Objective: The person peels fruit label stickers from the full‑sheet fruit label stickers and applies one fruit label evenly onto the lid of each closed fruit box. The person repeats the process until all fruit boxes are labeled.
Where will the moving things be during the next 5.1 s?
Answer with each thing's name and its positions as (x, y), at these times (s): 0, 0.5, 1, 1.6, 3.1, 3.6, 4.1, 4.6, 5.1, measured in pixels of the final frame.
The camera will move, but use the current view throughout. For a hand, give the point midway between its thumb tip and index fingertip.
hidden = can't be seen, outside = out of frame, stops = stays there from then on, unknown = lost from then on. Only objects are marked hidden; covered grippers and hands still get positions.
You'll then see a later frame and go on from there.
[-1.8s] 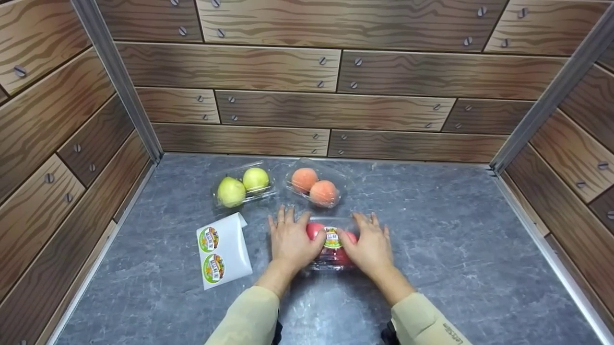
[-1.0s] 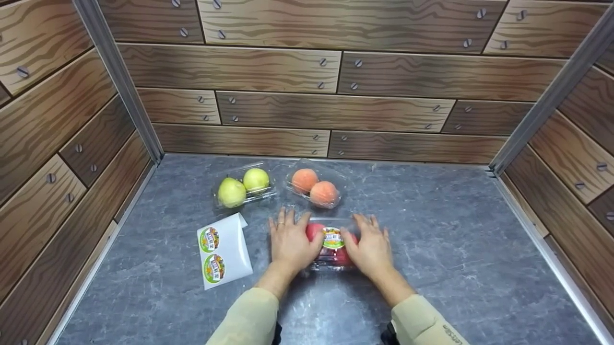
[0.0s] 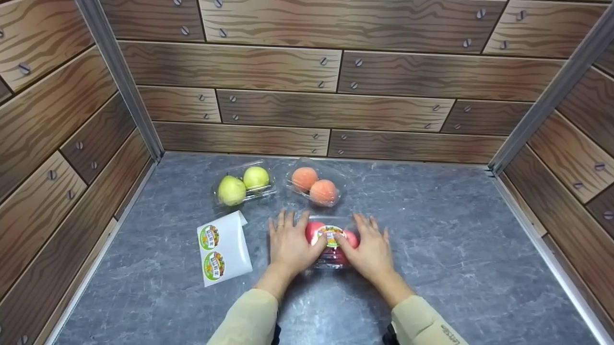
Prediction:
clear box of red fruit with label: (331, 241) (331, 241) (331, 241) (331, 241) (331, 243) (331, 243) (333, 244) (355, 240) (376, 229)
left hand: (325, 226) (325, 225) (323, 226) (325, 226) (329, 242) (323, 245) (326, 245) (347, 241) (368, 229)
right hand: (353, 227) (355, 227) (356, 228) (353, 229) (355, 243) (358, 248) (362, 248) (383, 245) (403, 234)

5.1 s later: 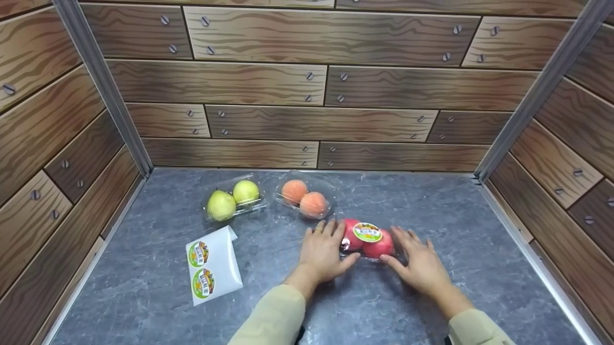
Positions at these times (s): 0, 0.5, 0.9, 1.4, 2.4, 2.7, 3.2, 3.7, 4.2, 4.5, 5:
clear box of red fruit with label: (366, 240) (378, 228) (384, 222) (389, 217) (394, 208) (397, 206) stops
left hand: (359, 240) (369, 228) (376, 223) (382, 217) (388, 209) (391, 208) (393, 206) (392, 205) (342, 192) (309, 188) (295, 196)
right hand: (393, 244) (403, 233) (408, 228) (413, 222) (420, 213) (421, 211) (425, 210) (428, 210) (415, 206) (388, 196) (347, 201)

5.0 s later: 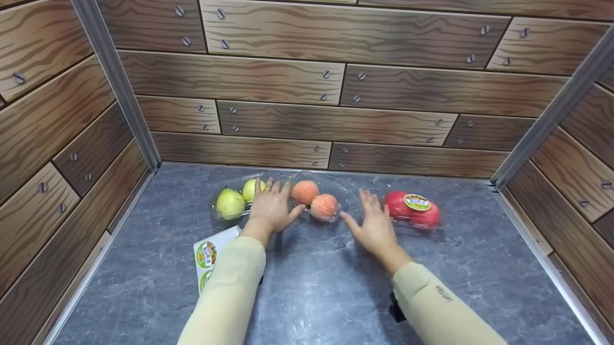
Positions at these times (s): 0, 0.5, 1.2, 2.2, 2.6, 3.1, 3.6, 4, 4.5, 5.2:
clear box of two peaches: (316, 200) (315, 200) (316, 201) (321, 215) (323, 222) (324, 228) (323, 228) (324, 228) (325, 235) (327, 247)
left hand: (306, 197) (306, 199) (310, 202) (314, 222) (315, 233) (317, 239) (317, 235) (316, 233) (317, 241) (318, 254)
right hand: (360, 205) (343, 210) (345, 212) (353, 221) (355, 229) (357, 235) (357, 234) (356, 235) (358, 241) (361, 254)

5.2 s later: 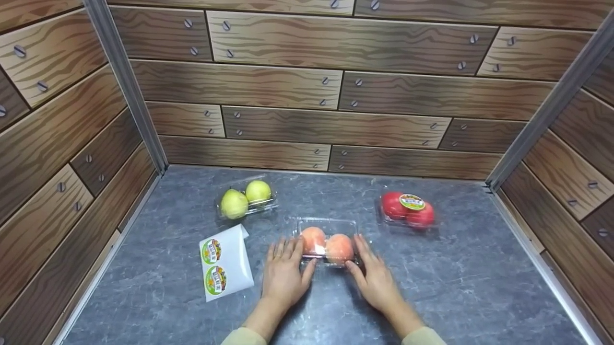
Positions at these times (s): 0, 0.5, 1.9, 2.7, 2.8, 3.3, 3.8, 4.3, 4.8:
white sheet of fruit label stickers: (226, 263) (226, 263) (226, 263) (226, 263) (226, 263) (225, 262) (225, 262) (232, 264) (241, 250)
oval fruit label sticker: (216, 280) (216, 280) (216, 280) (216, 280) (216, 280) (216, 280) (217, 280) (221, 281) (228, 260)
left hand: (317, 251) (318, 255) (310, 250) (218, 239) (214, 241) (212, 251) (217, 253) (220, 252) (226, 235)
right hand: (359, 251) (361, 255) (361, 252) (288, 231) (278, 232) (259, 253) (257, 262) (263, 259) (270, 246)

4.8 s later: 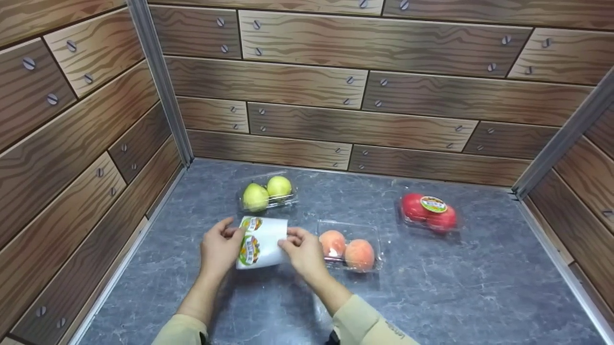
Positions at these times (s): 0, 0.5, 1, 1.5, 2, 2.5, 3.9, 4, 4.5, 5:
white sheet of fruit label stickers: (262, 241) (281, 235) (287, 235) (281, 240) (281, 240) (282, 237) (280, 233) (280, 232) (277, 235) (271, 244)
oval fruit label sticker: (249, 250) (269, 239) (275, 239) (277, 237) (280, 238) (282, 236) (280, 240) (280, 240) (275, 246) (272, 249)
left hand: (248, 227) (268, 222) (277, 224) (277, 217) (284, 217) (288, 218) (286, 222) (284, 222) (277, 225) (270, 226)
right hand: (290, 239) (310, 228) (315, 225) (310, 222) (295, 229) (296, 230) (299, 240) (299, 241) (298, 245) (297, 247)

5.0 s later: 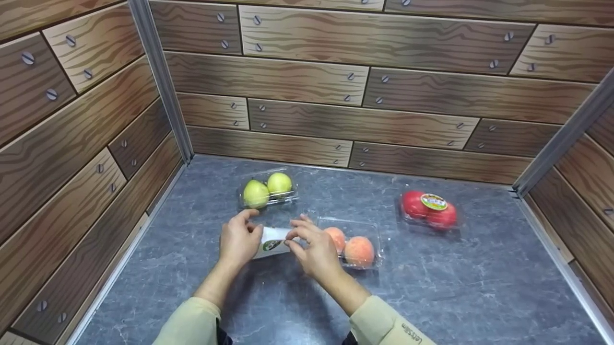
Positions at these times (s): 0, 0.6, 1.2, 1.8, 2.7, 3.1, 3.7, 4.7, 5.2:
white sheet of fruit label stickers: (271, 241) (266, 247) (268, 245) (274, 246) (289, 277) stops
oval fruit label sticker: (272, 245) (274, 244) (281, 235) (305, 228) (332, 223) (334, 221) (332, 223) (333, 226) (334, 204)
left hand: (270, 222) (261, 224) (258, 226) (259, 227) (277, 215) (313, 216) (337, 227) (337, 231) (335, 212)
right hand: (297, 243) (298, 244) (305, 240) (327, 234) (352, 232) (355, 228) (350, 228) (348, 231) (356, 220)

